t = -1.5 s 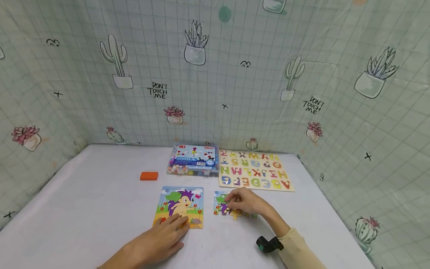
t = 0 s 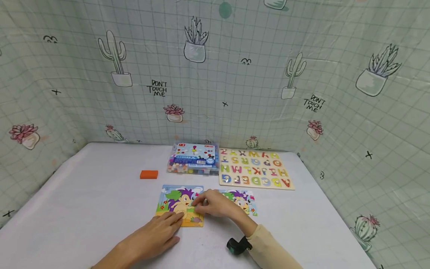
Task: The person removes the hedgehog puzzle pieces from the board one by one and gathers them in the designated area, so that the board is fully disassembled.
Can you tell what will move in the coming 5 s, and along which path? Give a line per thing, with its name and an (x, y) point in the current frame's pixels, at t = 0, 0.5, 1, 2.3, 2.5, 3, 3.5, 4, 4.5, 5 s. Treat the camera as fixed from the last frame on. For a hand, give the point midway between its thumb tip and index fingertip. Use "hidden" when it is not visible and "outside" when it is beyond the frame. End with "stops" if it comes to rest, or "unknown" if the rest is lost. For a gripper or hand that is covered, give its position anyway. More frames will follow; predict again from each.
corner jigsaw piece with grey stones: (195, 218) (194, 218) (193, 215) (243, 224) (248, 224) (252, 224) stops
left hand: (185, 230) (184, 230) (185, 230) (186, 231) (186, 231) (186, 231) (175, 227) (173, 226) (170, 228) (170, 229)
right hand: (196, 207) (196, 207) (196, 206) (245, 215) (250, 214) (255, 214) (255, 214) (240, 212) (211, 210) (190, 211)

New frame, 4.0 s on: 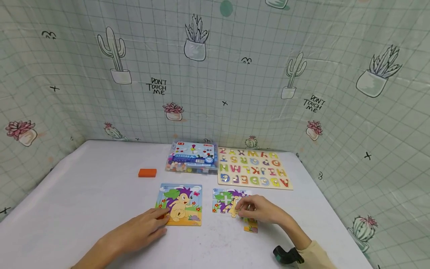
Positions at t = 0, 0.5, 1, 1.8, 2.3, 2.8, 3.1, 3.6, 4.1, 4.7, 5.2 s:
jigsaw piece with hedgehog belly: (177, 217) (177, 217) (177, 217) (177, 217) (177, 216) (176, 214) (177, 213) (199, 211) (228, 218) (233, 222) (236, 222)
right hand: (239, 212) (209, 209) (188, 210) (186, 210) (186, 209) (186, 209) (188, 209) (210, 205) (237, 212) (241, 216) (237, 215)

